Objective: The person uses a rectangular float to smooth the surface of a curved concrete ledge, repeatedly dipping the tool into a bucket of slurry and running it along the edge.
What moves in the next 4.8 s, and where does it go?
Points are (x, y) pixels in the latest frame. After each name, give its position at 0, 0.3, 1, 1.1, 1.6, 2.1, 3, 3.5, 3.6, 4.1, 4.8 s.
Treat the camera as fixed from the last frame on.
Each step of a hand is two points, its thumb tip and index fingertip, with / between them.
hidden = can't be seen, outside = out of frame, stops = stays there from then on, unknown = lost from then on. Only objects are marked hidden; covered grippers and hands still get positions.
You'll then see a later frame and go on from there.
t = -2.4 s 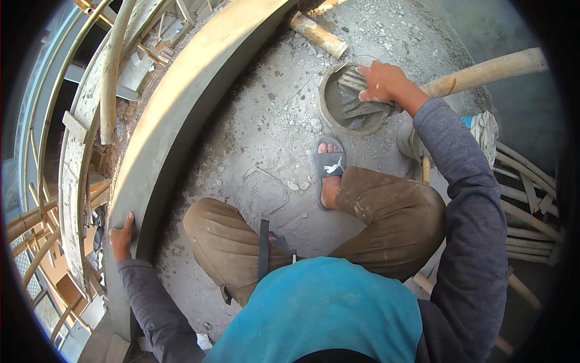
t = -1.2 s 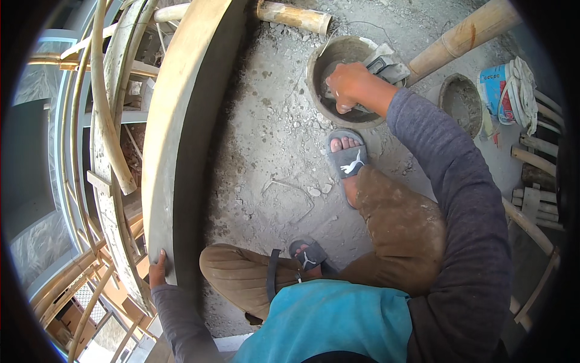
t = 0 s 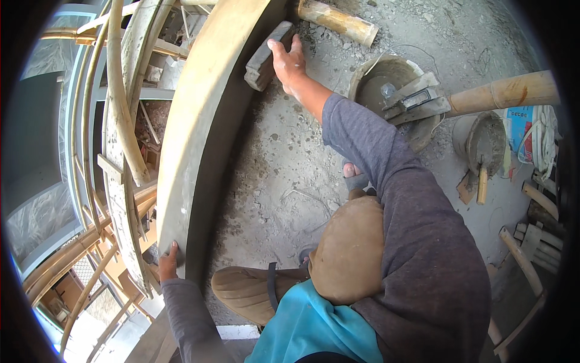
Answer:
grey rectangular float: (267, 56) (248, 87) (254, 76) (243, 113) (271, 27) (286, 16) (275, 19) (252, 84) (270, 39) (213, 169) (258, 63)
left hand: (174, 239)/(172, 250) (175, 240)/(173, 250) (175, 240)/(174, 250) (174, 240)/(174, 251) (175, 239)/(174, 248) (175, 240)/(173, 249) (173, 239)/(173, 247) (173, 239)/(171, 248) (173, 239)/(172, 248) (172, 235)/(171, 244) (150, 233)/(148, 249)
right hand: (269, 40)/(296, 36) (253, 66)/(273, 67) (259, 52)/(276, 56) (248, 83)/(266, 84) (277, 10)/(289, 14) (288, 2)/outside (275, 26)/(299, 0) (246, 104)/(264, 64) (263, 53)/(288, 22) (224, 178)/(218, 137) (250, 83)/(267, 46)

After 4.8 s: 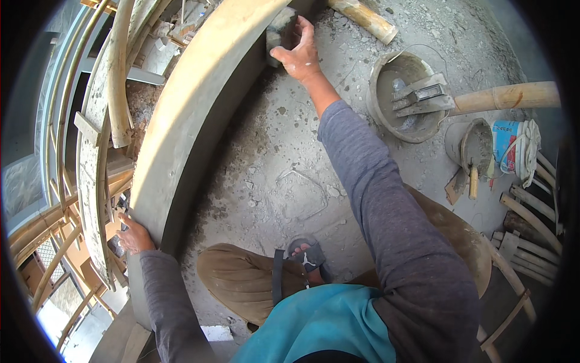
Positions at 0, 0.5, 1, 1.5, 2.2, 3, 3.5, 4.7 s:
grey rectangular float: (282, 34) (278, 68) (221, 148) (258, 59) (248, 58) (416, 91) (389, 85) (263, 52)
right hand: (269, 52)/(294, 21) (286, 58)/(305, 52) (230, 121)/(242, 117) (268, 40)/(283, 45) (270, 34)/(288, 36) (398, 85)/(384, 58) (387, 106)/(387, 79) (264, 42)/(284, 37)

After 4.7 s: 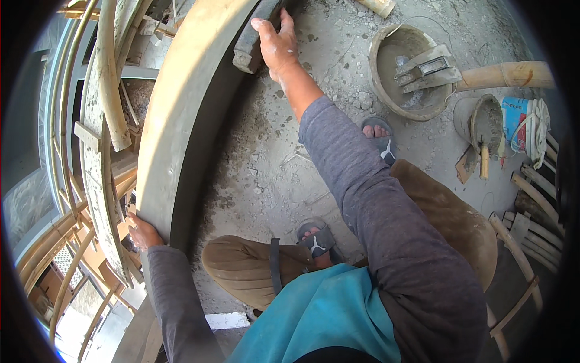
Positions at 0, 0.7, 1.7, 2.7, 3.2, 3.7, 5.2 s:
grey rectangular float: (256, 34) (251, 39) (213, 161) (269, 31) (227, 110) (215, 135) (256, 37)
right hand: (254, 24)/(277, 17) (255, 23)/(274, 24) (213, 148)/(232, 133) (280, 10)/(293, 7) (223, 110)/(253, 90) (206, 146)/(235, 113) (257, 28)/(277, 26)

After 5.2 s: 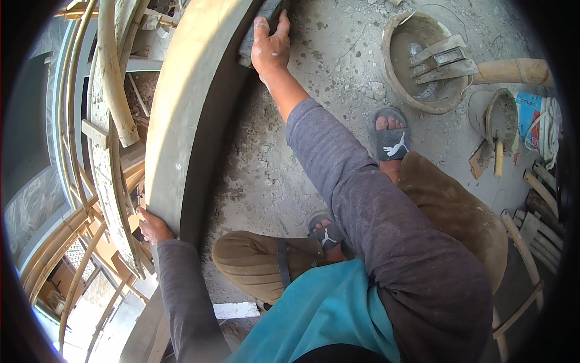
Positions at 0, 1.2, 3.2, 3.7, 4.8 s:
grey rectangular float: (258, 29) (282, 10) (383, 69) (386, 65) (289, 77)
left hand: (139, 205)/(141, 217) (138, 209)/(142, 220) (196, 339)/(187, 344) outside outside
right hand: (258, 20)/(280, 17) (277, 1)/outside (386, 59)/(379, 41) (389, 73)/(381, 53) (273, 75)/(291, 50)

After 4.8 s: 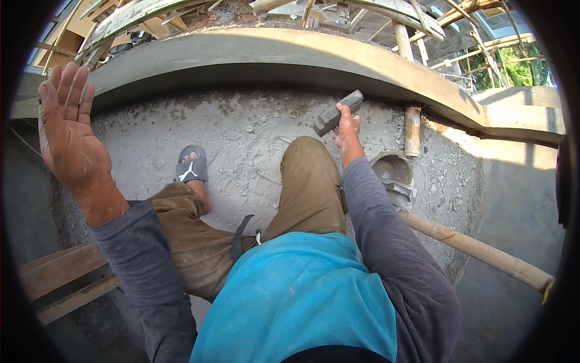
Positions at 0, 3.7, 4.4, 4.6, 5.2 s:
grey rectangular float: (338, 113) (285, 77) (248, 81) (242, 97) (239, 86)
right hand: (341, 103)/(353, 108) (303, 74)/(292, 73) (260, 75)/(260, 77) (250, 84)/(256, 90) (259, 79)/(252, 78)

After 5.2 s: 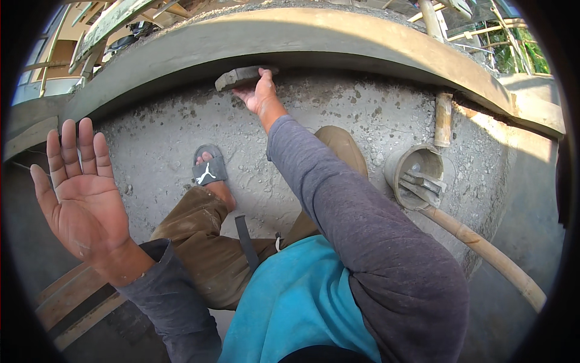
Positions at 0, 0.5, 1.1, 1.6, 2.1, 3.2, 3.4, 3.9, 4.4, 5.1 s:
grey rectangular float: (245, 77) (287, 73) (298, 71) (373, 71) (315, 75) (304, 65) (223, 96) (428, 172) (398, 160) (420, 153)
left hand: (39, 165)/(59, 128) (37, 165)/(57, 130) (43, 139)/(68, 107) (36, 166)/(57, 129) (32, 176)/(53, 137) (35, 196)/(51, 156) (37, 177)/(54, 131) (38, 148)/(62, 107) (65, 115)/(94, 87) (64, 114)/(92, 81)
right hand: (266, 67)/(258, 66) (300, 64)/(304, 70) (311, 65)/(310, 69) (381, 67)/(382, 75) (331, 69)/(324, 70) (328, 61)/(322, 61) (250, 78)/(232, 85) (423, 170)/(430, 159) (393, 162)/(404, 151) (415, 171)/(432, 142)

